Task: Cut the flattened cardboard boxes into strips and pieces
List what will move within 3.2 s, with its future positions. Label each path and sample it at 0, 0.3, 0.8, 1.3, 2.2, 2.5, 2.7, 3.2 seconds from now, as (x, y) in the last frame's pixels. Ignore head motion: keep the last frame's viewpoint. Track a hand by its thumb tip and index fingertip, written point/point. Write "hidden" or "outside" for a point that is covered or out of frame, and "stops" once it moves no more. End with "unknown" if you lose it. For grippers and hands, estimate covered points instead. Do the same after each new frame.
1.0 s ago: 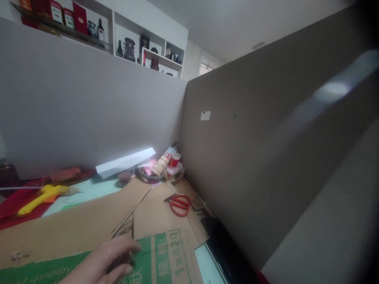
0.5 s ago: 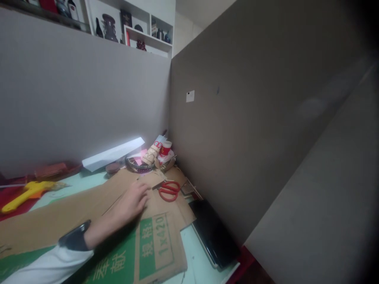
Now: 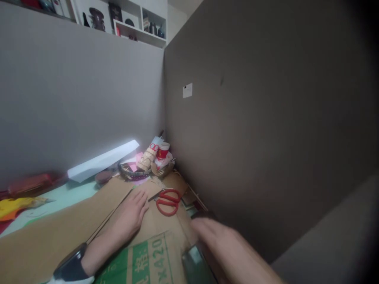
large red-handled scissors: (166, 201) (166, 201) (166, 201) (166, 201) (169, 201) (185, 192) (182, 187) hidden
right hand: (200, 232)/(188, 230) (167, 187)/(170, 191) (160, 185)/(162, 182) (173, 183)/(174, 178) (173, 201)/(178, 201) (188, 194)/(194, 193) (184, 193)/(188, 189) (179, 190)/(179, 185)

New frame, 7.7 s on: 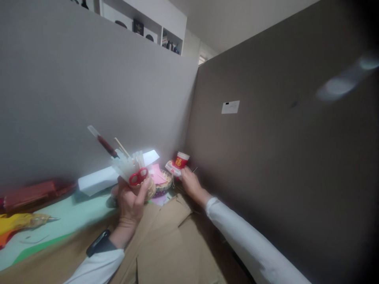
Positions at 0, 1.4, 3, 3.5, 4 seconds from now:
pen holder with glue sticks and small scissors: (138, 179) hidden (144, 181) stops
red paper cup: (181, 161) (162, 162) stops
red and white tissue pack: (175, 170) (161, 171) (164, 174) stops
right hand: (178, 180)/(179, 174) (163, 186)/(162, 180) (170, 186)/(173, 182) unknown

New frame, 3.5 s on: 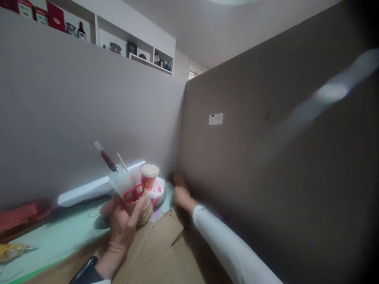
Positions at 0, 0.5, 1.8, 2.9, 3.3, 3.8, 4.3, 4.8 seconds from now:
pen holder with glue sticks and small scissors: (135, 197) (136, 198) (137, 197) (140, 194) (153, 193) (176, 175) (176, 176) (171, 172)
thin stick: hidden (179, 181) (157, 169) hidden hidden hidden hidden hidden
left hand: (144, 195)/(136, 189) (145, 197)/(137, 190) (145, 197)/(137, 187) (145, 196)/(137, 184) (144, 198)/(135, 182) (139, 195)/(137, 188) (142, 206)/(142, 196) (141, 208)/(138, 195)

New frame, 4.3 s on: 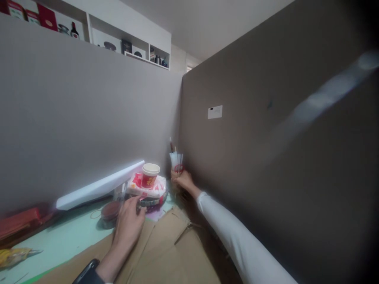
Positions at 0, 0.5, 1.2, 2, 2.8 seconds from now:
left hand: (143, 205)/(143, 196) (142, 208)/(140, 195) (148, 212)/(147, 194) (154, 211)/(153, 204) unknown
right hand: (172, 173)/(175, 171) (168, 174)/(171, 171) (176, 192)/(178, 190) (225, 206)/(224, 196) unknown

